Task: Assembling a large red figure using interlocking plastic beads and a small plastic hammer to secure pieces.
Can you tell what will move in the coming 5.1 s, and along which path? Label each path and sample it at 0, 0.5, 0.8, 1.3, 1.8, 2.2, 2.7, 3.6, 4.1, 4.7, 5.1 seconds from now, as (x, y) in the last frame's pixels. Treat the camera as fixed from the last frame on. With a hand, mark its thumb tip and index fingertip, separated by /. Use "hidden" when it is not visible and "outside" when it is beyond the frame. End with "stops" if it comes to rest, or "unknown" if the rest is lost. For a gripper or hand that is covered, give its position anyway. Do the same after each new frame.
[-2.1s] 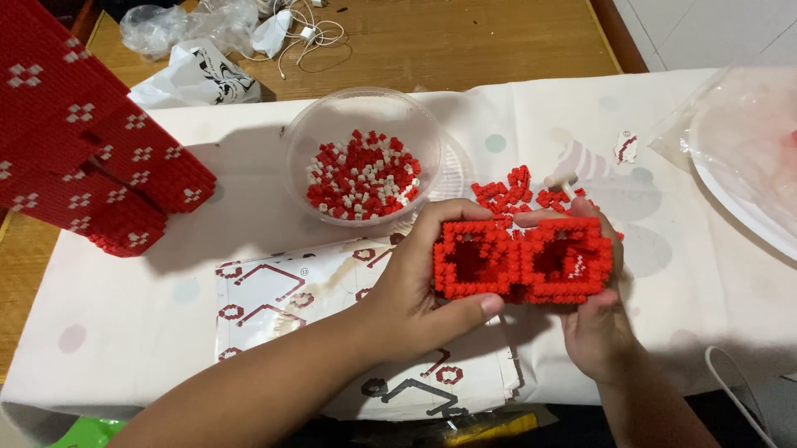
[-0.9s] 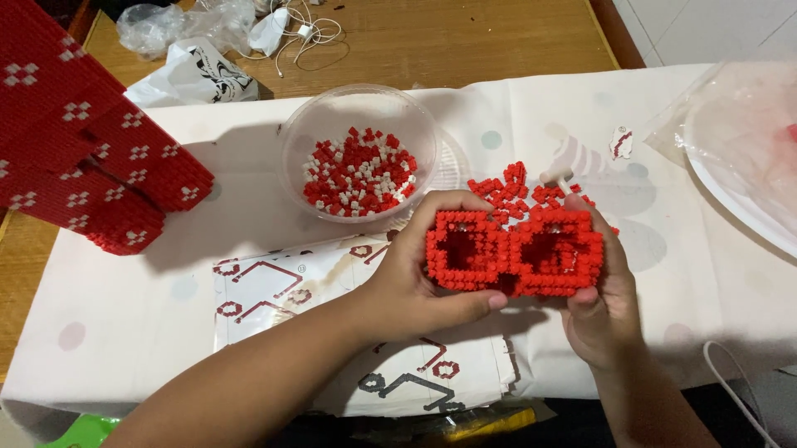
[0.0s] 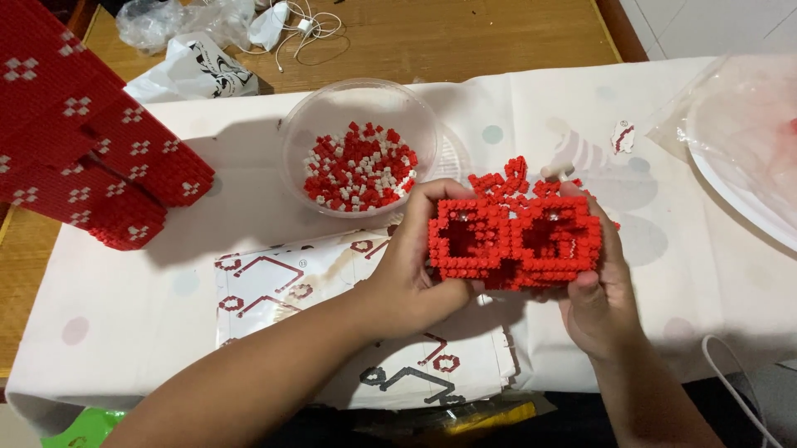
red bead hand piece: (471, 240) (482, 248) (469, 252) (460, 249) (463, 248) (483, 239) (502, 218) (480, 215) (480, 234) (480, 242) (495, 258)
red bead hand piece: (557, 240) (573, 247) (561, 251) (551, 250) (552, 246) (564, 230) (584, 222) (556, 215) (557, 230) (552, 234) (563, 231)
left hand: (477, 277)/(471, 203) (486, 289)/(477, 205) (503, 298)/(493, 215) (494, 290)/(492, 218) (506, 291)/(484, 210) (470, 274)/(453, 210) (492, 260)/(477, 188) (457, 204)/(466, 196) (459, 207)/(480, 221) (448, 218)/(485, 210) (477, 246)/(492, 214)
right hand: (591, 278)/(573, 191) (605, 282)/(595, 184) (590, 285)/(587, 188) (579, 288)/(574, 192) (582, 277)/(587, 182) (610, 251)/(583, 168) (625, 254)/(594, 192) (607, 223)/(567, 222) (629, 208)/(564, 220) (606, 218)/(564, 218) (620, 233)/(575, 207)

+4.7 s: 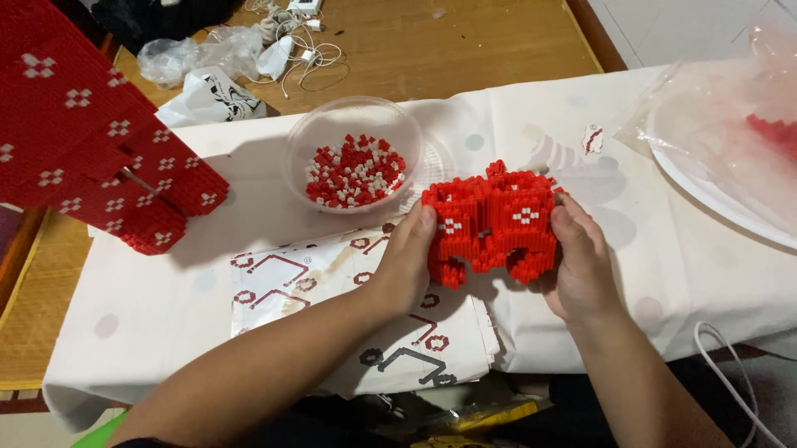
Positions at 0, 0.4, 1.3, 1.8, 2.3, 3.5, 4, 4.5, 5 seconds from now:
red bead hand piece: (456, 228) (469, 240) (259, 274) (287, 263) (295, 262) (306, 281) (202, 274) (239, 276) outside
red bead hand piece: (523, 221) (533, 220) (577, 199) (605, 187) (605, 187) (478, 261) (490, 243) stops
left hand: (425, 205)/(461, 202) (450, 227)/(466, 204) (266, 308)/(251, 252) (274, 277)/(286, 240) (281, 278)/(285, 238) (319, 312)/(296, 258) (215, 296)/(188, 243) (249, 302)/(235, 262) outside
right hand: (557, 199)/(529, 204) (575, 213)/(538, 195) unknown

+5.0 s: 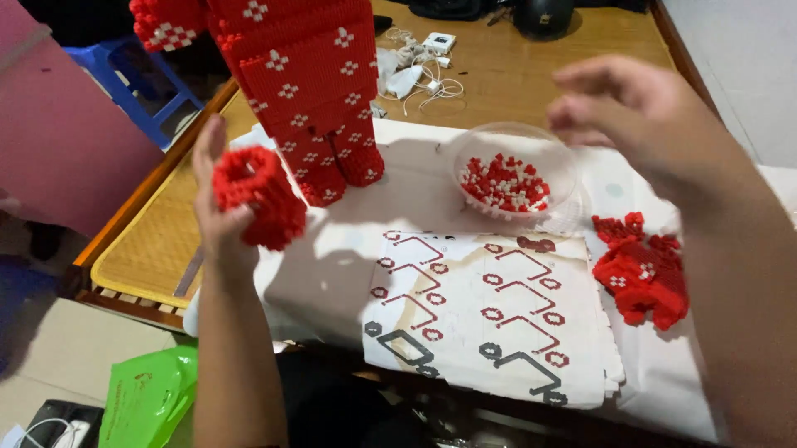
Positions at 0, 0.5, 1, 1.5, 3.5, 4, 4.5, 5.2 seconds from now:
red bead hand piece: (258, 195) (278, 164) (286, 168) (332, 194) (241, 114) (246, 111) (240, 106) (243, 105)
large red bead figure: (305, 62) (301, 59) (312, 55) (358, 47) hidden (383, 50) stops
left hand: (259, 213)/(231, 127) (271, 170)/(285, 122) (279, 179)/(299, 139) (331, 213)/(340, 146) (251, 105)/(227, 68) (250, 92)/(224, 55) (242, 86)/(221, 41) (235, 79)/(214, 28)
right hand: (563, 114)/(556, 86) (334, 92)/(352, 52) (352, 96)/(361, 59) (396, 122)/(408, 69) unknown

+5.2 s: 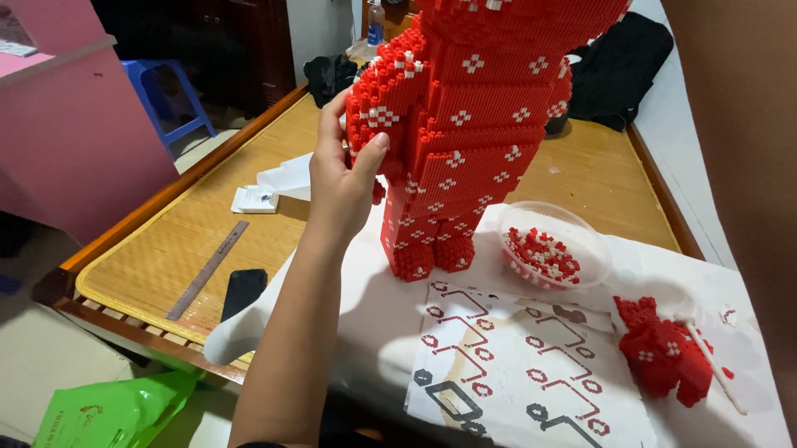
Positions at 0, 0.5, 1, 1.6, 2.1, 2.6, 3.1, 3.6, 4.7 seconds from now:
red bead hand piece: (371, 156) (373, 157) (372, 162) (375, 167) (375, 166) (365, 198) (377, 185) stops
red bead hand piece: (667, 361) (667, 361) (667, 361) (667, 361) (674, 373) (668, 372) (671, 372) (672, 370) (681, 370)
left hand: (383, 136)/(360, 90) (354, 111)/(366, 82) (360, 117)/(362, 91) (357, 121)/(362, 103) (327, 111)/(361, 99) (370, 200)/(351, 151) (380, 188)/(363, 147) (376, 147)/(355, 108) (395, 159)/(380, 125)

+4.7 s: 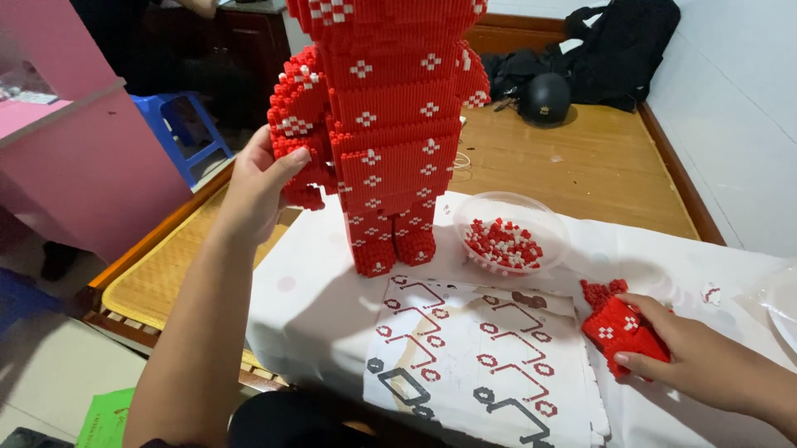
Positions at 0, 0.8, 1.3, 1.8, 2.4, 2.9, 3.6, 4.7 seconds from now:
red bead hand piece: (300, 171) (346, 262) (510, 310) (528, 320) (515, 321) (592, 318) (755, 327) (757, 321)
red bead hand piece: (625, 335) (622, 336) (633, 334) (633, 334) (633, 334) (633, 334) (633, 334) (672, 253)
red bead drawer: (397, 167) (397, 167) (397, 167) (414, 158) (429, 185) (472, 281) (512, 323) (503, 322)
left hand: (305, 150)/(302, 123) (366, 274)/(346, 230) (501, 328)/(500, 260) (362, 160)/(389, 138) (386, 192)/(397, 168) (447, 299)/(450, 290) (483, 339)/(503, 295) (476, 329)/(479, 280)
right hand: (620, 358)/(612, 305) (609, 350)/(619, 284) (501, 354)/(499, 269) (525, 353)/(519, 283) (509, 345)/(516, 292) (583, 350)/(605, 288) (737, 338)/(793, 314) (664, 267)/(694, 248)

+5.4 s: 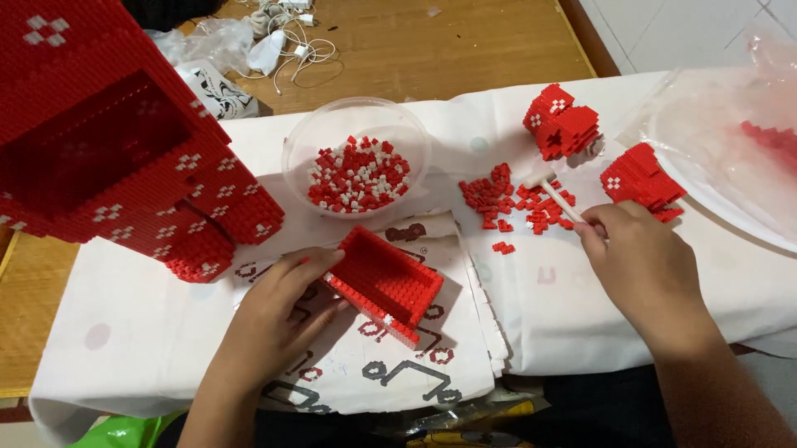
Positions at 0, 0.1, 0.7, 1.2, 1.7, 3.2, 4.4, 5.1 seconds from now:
small white plastic hammer: (564, 205) (568, 202) (517, 204) (518, 171) (639, 262) (664, 261) stops
pile of loose red beads: (517, 205) (517, 205) (508, 213) (518, 213) (536, 215) (525, 214) (545, 209) (545, 209)
left hand: (339, 305)/(341, 255) (342, 306)/(342, 256) (340, 307)/(339, 255) (341, 307)/(338, 255) (336, 305)/(338, 259) (339, 306)/(337, 253) (333, 296)/(325, 249) (320, 292)/(324, 272)
right hand: (585, 227)/(589, 221) (588, 223)/(593, 219) (536, 213)/(539, 204) (542, 181)/(542, 178) (684, 260)/(676, 247) (537, 238)/(542, 235) (423, 154)/(423, 114) (422, 130)/(427, 119)

